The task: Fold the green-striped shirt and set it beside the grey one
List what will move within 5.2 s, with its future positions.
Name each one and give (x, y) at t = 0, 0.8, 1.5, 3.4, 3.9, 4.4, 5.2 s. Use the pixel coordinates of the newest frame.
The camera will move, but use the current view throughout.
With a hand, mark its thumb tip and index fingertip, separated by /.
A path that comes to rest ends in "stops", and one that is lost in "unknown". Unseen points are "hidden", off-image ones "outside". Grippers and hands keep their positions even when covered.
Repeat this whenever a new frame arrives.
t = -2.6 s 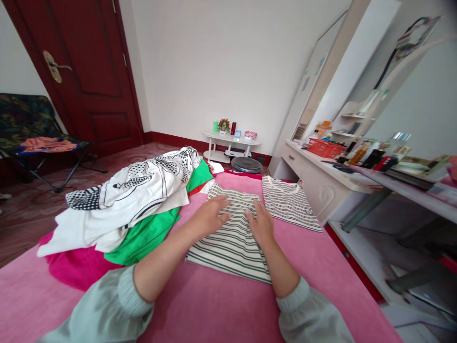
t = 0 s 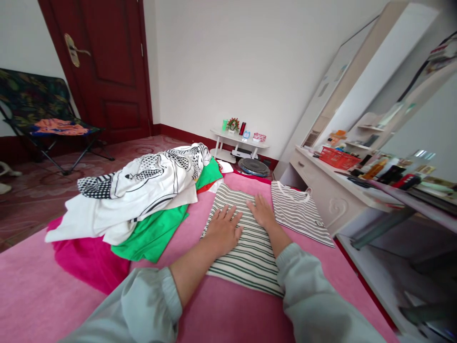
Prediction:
green-striped shirt: (244, 238) (247, 239) (241, 237) (224, 240) (230, 258) (244, 272) (244, 272)
right hand: (250, 201)/(256, 195) (271, 203)/(268, 204) (243, 215)/(241, 207) (224, 183)/(223, 184) (275, 223)/(276, 216) (283, 241)/(282, 248) (282, 266)/(288, 278)

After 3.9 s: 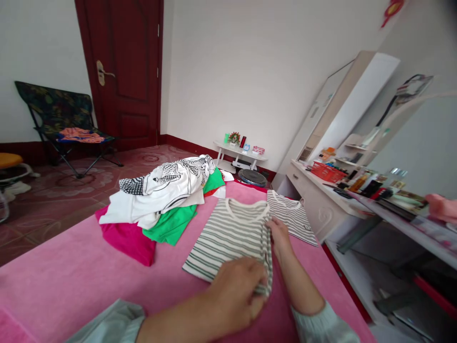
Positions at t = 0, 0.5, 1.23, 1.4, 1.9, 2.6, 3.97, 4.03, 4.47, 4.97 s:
green-striped shirt: (232, 240) (242, 249) (242, 249) (242, 249) (242, 249) (242, 249) (242, 249) (241, 251) (242, 251) (246, 238)
left hand: (259, 301)/(263, 288) (251, 284)/(257, 272) (269, 342)/(277, 310) (255, 282)/(260, 269) unknown
right hand: (267, 220)/(268, 215) (273, 235)/(272, 241) (271, 254)/(276, 263) (264, 237)/(265, 230) unknown

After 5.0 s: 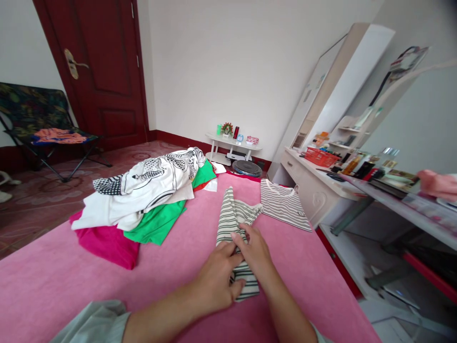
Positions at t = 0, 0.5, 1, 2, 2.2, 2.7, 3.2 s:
green-striped shirt: (233, 232) (235, 239) (243, 247) (279, 200) stops
left hand: (241, 281)/(252, 261) (239, 266)/(240, 277) (223, 210)/(226, 212) (219, 213)/(218, 205) stops
right hand: (236, 232)/(238, 225) (231, 237)/(239, 222) (246, 236)/(246, 234) (280, 198)/(281, 197) (287, 196)/(288, 198) (281, 192)/(280, 195) (271, 203)/(268, 200)

